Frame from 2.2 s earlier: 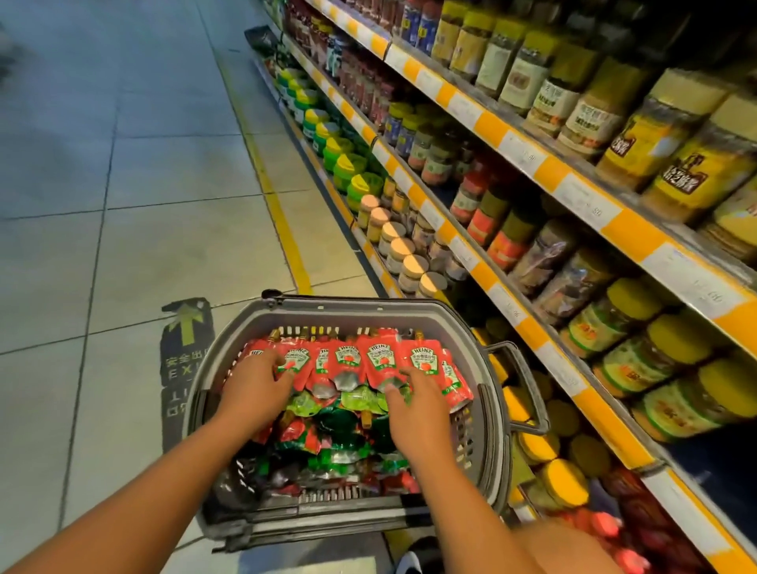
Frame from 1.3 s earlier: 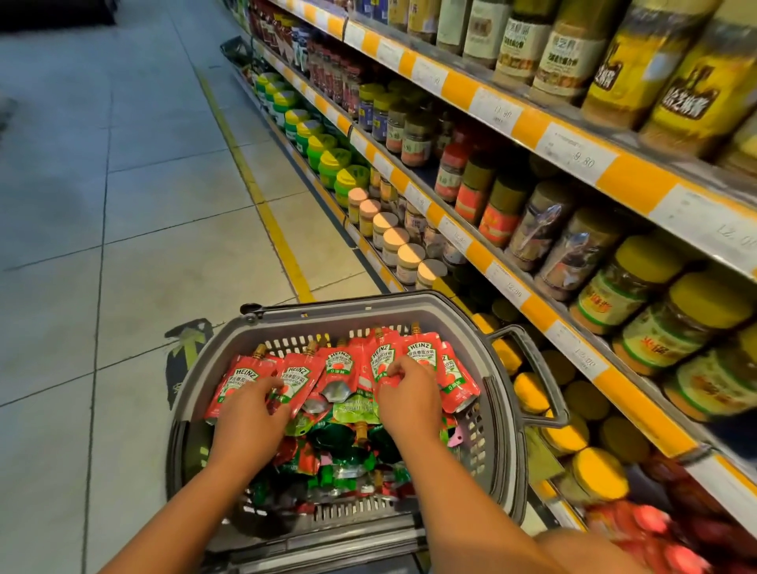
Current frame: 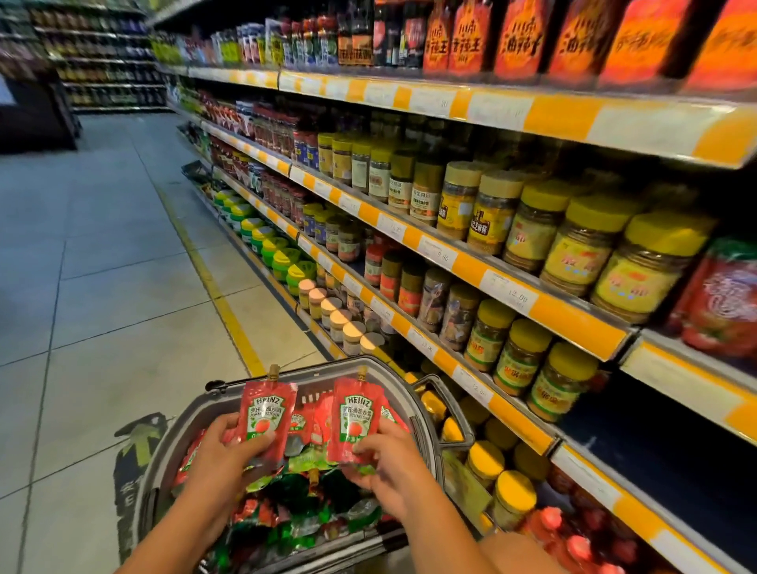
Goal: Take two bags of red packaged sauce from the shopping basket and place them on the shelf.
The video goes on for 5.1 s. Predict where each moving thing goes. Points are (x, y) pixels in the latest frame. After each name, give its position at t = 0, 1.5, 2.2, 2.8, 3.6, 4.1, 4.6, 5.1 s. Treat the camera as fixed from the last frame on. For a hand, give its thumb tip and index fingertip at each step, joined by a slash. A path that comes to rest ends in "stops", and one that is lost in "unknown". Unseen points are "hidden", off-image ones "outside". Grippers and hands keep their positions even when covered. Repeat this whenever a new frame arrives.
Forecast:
red Heinz ketchup pouch: (266, 418) outside outside outside outside outside outside outside
red Heinz ketchup pouch: (356, 418) outside outside outside outside outside outside outside
left hand: (274, 439)/(261, 422) outside outside outside outside outside outside outside
right hand: (350, 460)/(347, 432) outside outside outside outside outside outside outside

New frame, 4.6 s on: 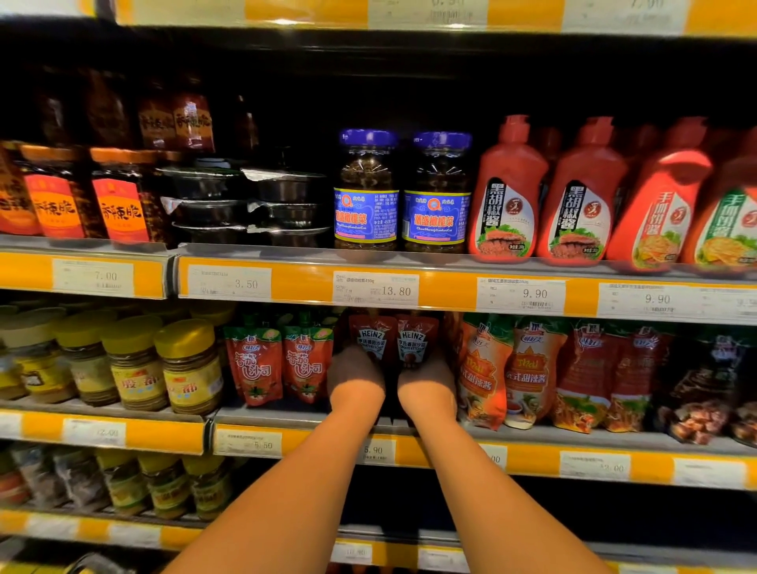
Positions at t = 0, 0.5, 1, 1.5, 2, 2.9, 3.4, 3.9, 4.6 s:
left hand: (368, 368)/(361, 371) (360, 379)/(367, 368) (136, 530)/(148, 495) outside outside outside outside outside outside
right hand: (407, 368)/(417, 354) (412, 388)/(417, 370) (251, 476)/(244, 446) outside outside outside outside outside outside

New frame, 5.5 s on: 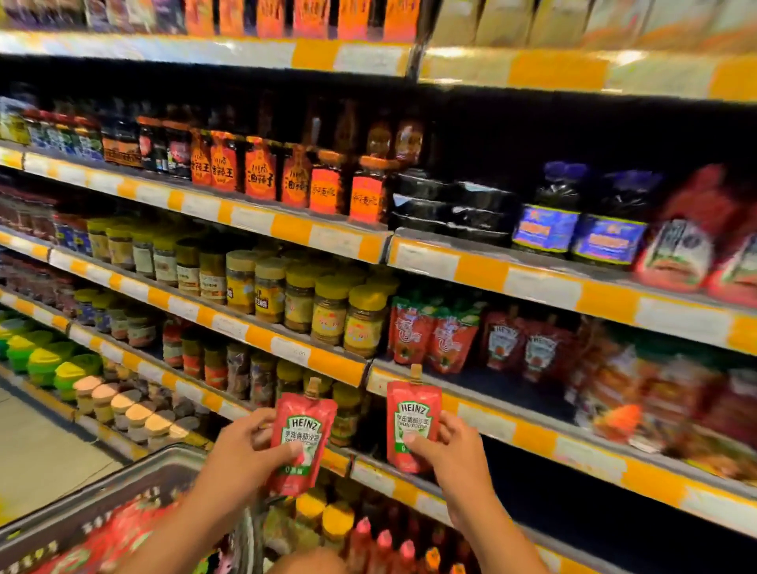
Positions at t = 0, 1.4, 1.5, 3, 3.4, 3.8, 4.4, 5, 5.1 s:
red Heinz ketchup pouch: (300, 441) (515, 362) (512, 362) (510, 350) (502, 345) stops
red Heinz ketchup pouch: (413, 425) (555, 379) (554, 378) (544, 362) (538, 357) stops
left hand: (303, 453)/(295, 425) (501, 367)/(502, 352) (498, 367)/(498, 352) (482, 378)/(485, 383) (476, 377)/(479, 364) (492, 375)/(484, 367) (478, 382)/(480, 364) (238, 425)/(242, 403) (196, 445)/(201, 422)
right hand: (404, 441)/(413, 417) (569, 394)/(570, 391) (571, 397)/(573, 393) (549, 393)/(548, 385) (542, 393)/(544, 375) (536, 394)/(543, 371) (519, 383)/(521, 372) (302, 427)/(313, 401) (266, 443)/(280, 414)

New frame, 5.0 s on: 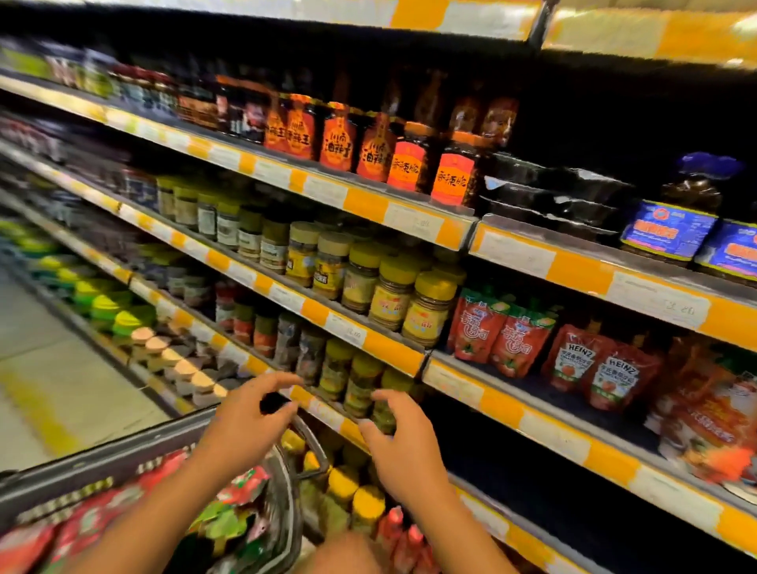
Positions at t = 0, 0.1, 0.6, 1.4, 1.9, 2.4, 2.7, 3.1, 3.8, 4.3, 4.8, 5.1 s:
red Heinz ketchup pouch: hidden hidden (118, 497) (125, 499) (134, 495) (121, 510) (139, 503) (172, 449) (341, 380) (490, 364) (575, 376) (579, 368)
red Heinz ketchup pouch: (246, 484) (246, 484) (246, 484) (232, 471) (224, 487) (231, 486) (240, 469) (276, 456) (443, 439) (594, 414) (654, 408) (638, 398)
left hand: (298, 399)/(303, 378) (255, 412)/(260, 390) (105, 506)/(112, 486) (132, 495)/(97, 500) (134, 509)/(112, 520) (126, 528)/(98, 518) (133, 511)/(119, 510) (171, 469)/(163, 459) (359, 414)/(339, 378) (495, 391)/(493, 367) (576, 385)/(575, 372) (584, 377)/(572, 357)
right hand: (363, 412)/(373, 386) (324, 422)/(337, 393) (237, 483)/(249, 458) (231, 504)/(237, 478) (218, 507)/(237, 471) (231, 507)/(234, 490) (235, 502)/(241, 481) (267, 482)/(278, 464) (420, 468)/(432, 444) (585, 432)/(592, 417) (653, 417)/(663, 408) (642, 404)/(653, 404)

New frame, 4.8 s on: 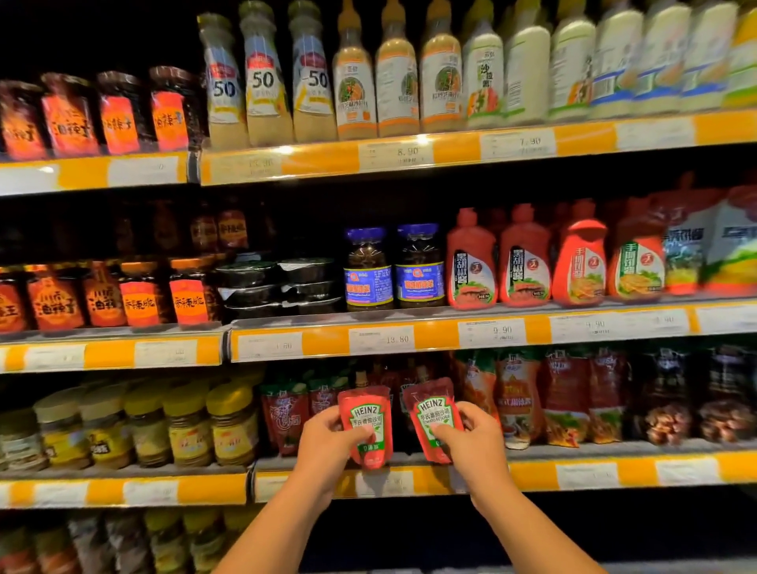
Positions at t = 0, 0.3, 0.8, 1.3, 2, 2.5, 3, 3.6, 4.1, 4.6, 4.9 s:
red Heinz ketchup pouch: (367, 426) (372, 415) (381, 416) (380, 416) (381, 411) stops
red Heinz ketchup pouch: (433, 418) (426, 412) (421, 413) (420, 414) (421, 400) (418, 400) stops
left hand: (371, 433)/(367, 421) (379, 419)/(365, 406) (381, 421)/(360, 424) (370, 428)/(355, 431) (380, 433)/(369, 442) (370, 439)/(363, 448) (373, 429)/(368, 436) (290, 497)/(289, 469) outside outside outside
right hand: (433, 426)/(436, 415) (429, 416)/(436, 412) (431, 424)/(434, 420) (435, 433)/(443, 407) (429, 431)/(429, 434) (434, 433)/(430, 434) (424, 433)/(429, 422) (345, 483)/(345, 451) outside outside outside

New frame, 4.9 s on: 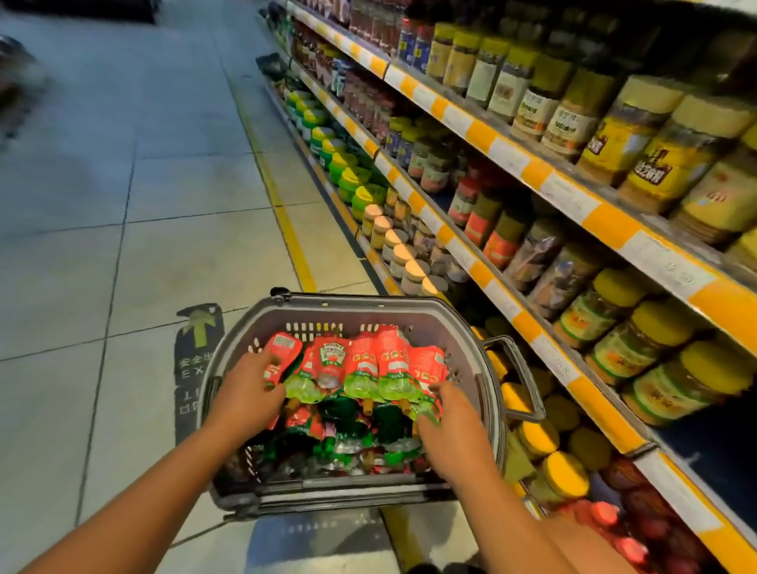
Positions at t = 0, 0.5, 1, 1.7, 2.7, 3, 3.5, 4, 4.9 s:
red Heinz ketchup pouch: (331, 356) (331, 356) (331, 356) (331, 356) (326, 360) (345, 374) (515, 343) outside outside
red and green tomato sauce pouch: (279, 357) (273, 363) (273, 367) (348, 412) (420, 389) (454, 386) (603, 446) outside hidden
left hand: (281, 391)/(281, 361) (268, 427)/(273, 381) (266, 416)/(275, 397) (339, 400)/(354, 393) (319, 370)/(306, 339) (338, 393)/(335, 363) (508, 347)/(501, 316) outside outside
right hand: (419, 415)/(428, 386) (378, 426)/(381, 384) (362, 415)/(366, 378) (337, 429)/(331, 390) (404, 405)/(417, 393) (432, 397)/(444, 385) (587, 446)/(600, 431) outside unknown

